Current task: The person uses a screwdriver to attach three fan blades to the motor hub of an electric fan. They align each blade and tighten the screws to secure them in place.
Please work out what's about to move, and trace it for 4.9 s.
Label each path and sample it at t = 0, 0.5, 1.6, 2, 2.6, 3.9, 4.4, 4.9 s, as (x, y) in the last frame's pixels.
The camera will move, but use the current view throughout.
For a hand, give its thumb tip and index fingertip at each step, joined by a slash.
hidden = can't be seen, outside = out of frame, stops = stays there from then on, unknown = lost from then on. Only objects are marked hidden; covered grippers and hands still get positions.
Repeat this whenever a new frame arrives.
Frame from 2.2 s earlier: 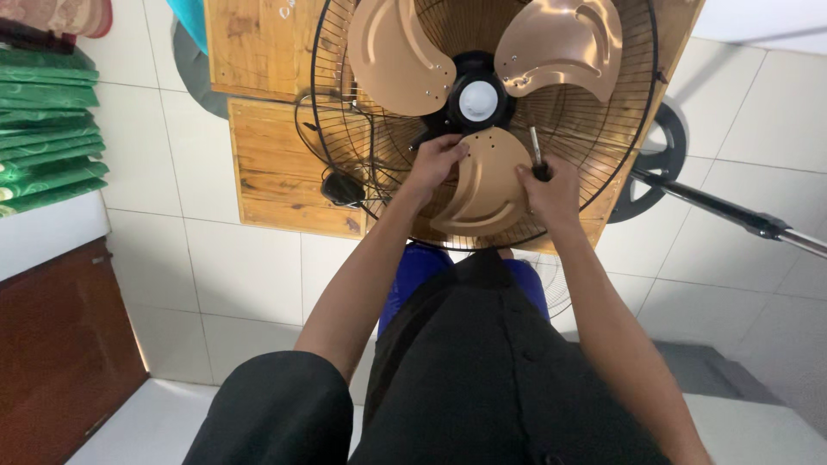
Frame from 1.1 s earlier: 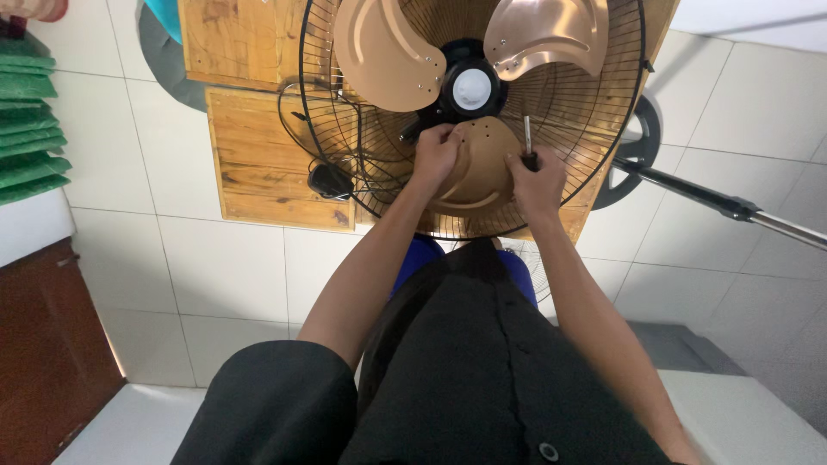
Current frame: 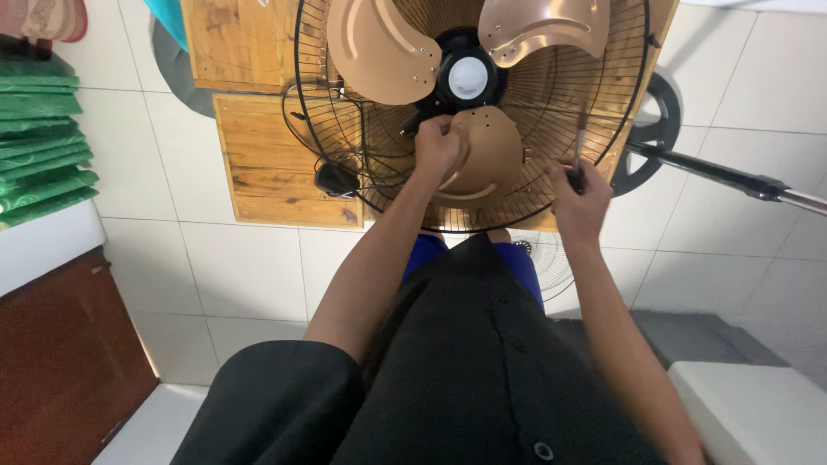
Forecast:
copper fan blade: (482, 155) (479, 167) (497, 168) (503, 165) (485, 172) (488, 163) stops
black-handled screwdriver: (578, 160) (609, 211) (587, 193) stops
left hand: (460, 122)/(460, 122) (462, 125)/(465, 126) (480, 130)/(481, 134) (486, 128)/(487, 132) (464, 135)/(462, 135) (476, 133)/(476, 131) (484, 133)/(482, 129) (480, 128)/(475, 131)
right hand: (555, 165)/(555, 164) (600, 226)/(605, 219) (554, 193)/(554, 187) (560, 189)/(558, 181) (624, 193)/(627, 187) (517, 130)/(514, 125) (515, 128)/(515, 126) (502, 124)/(500, 117)

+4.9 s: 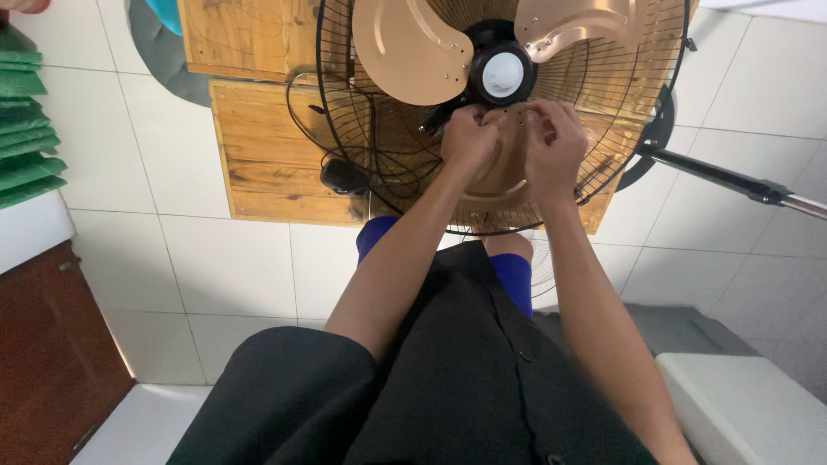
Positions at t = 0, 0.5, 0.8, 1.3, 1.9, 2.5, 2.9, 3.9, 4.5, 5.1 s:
black-handled screwdriver: (597, 189) (597, 189) (597, 189) (597, 189) (597, 189) hidden hidden (670, 227) (554, 165) (531, 151)
right hand: (532, 114)/(530, 107) (510, 112)/(509, 109) (511, 112)/(513, 109) (511, 112)/(514, 109) (517, 105)/(531, 99) (514, 118)/(535, 116) (617, 144)/(629, 132) (647, 241)/(648, 239) (566, 184)/(568, 154) (536, 171)/(538, 153)

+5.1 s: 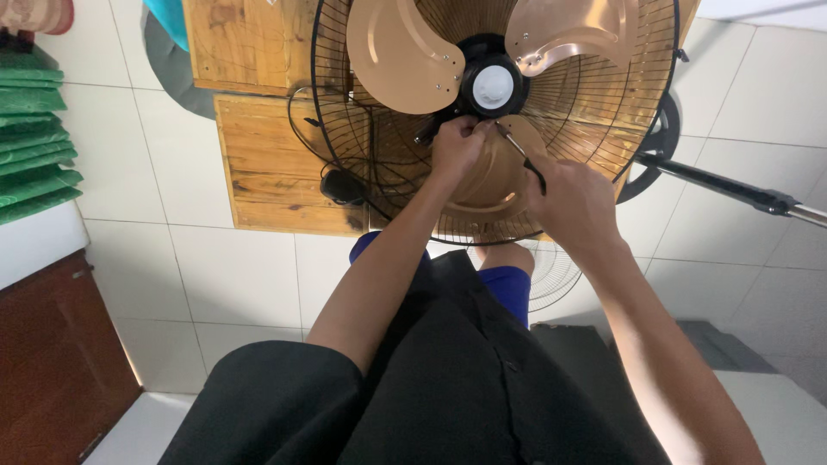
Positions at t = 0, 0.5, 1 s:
black-handled screwdriver: (522, 155) (519, 154) (504, 129)
right hand: (526, 173)/(528, 157) (525, 171)/(525, 153) (514, 140)/(501, 122)

